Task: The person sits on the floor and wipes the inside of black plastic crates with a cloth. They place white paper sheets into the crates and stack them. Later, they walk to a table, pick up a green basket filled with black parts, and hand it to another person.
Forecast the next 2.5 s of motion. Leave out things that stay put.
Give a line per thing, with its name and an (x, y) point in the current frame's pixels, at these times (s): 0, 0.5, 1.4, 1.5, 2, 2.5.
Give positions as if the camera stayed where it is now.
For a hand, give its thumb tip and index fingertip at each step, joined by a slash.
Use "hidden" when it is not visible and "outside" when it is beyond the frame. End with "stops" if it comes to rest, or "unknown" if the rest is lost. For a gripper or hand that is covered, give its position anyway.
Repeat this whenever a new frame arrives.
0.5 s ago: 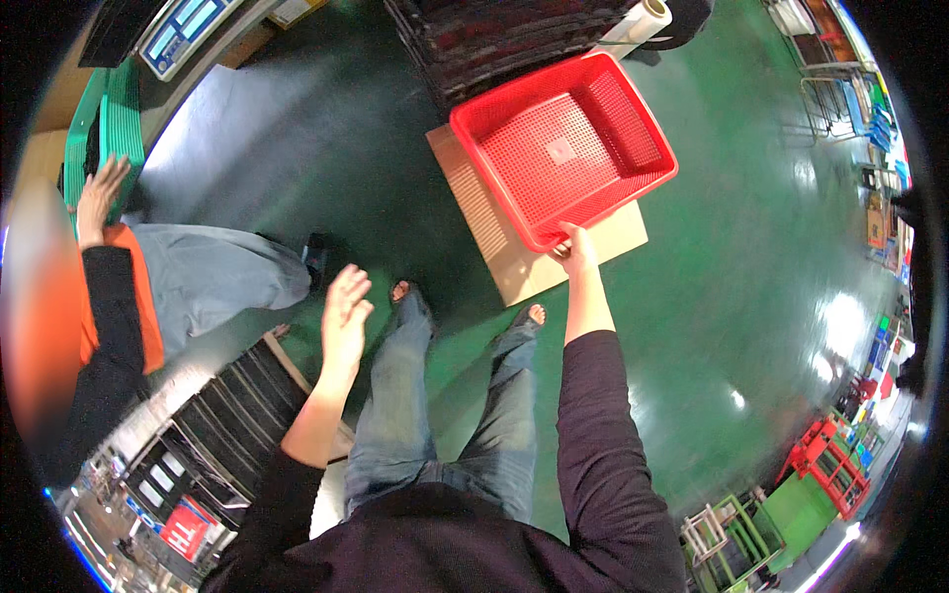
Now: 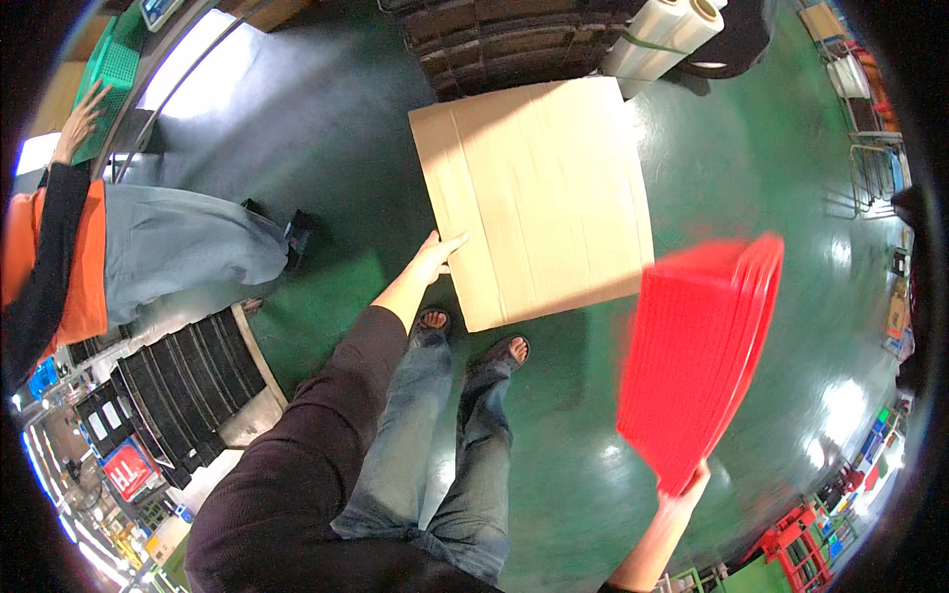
stack of red plastic baskets: (697, 356) (691, 569) hidden hidden hidden hidden
folded brown cardboard sheet: (534, 203) (792, 370) hidden hidden hidden hidden
left hand: (467, 238)/(456, 235) (827, 450)/(818, 430) unknown
right hand: (700, 457)/(691, 441) outside unknown

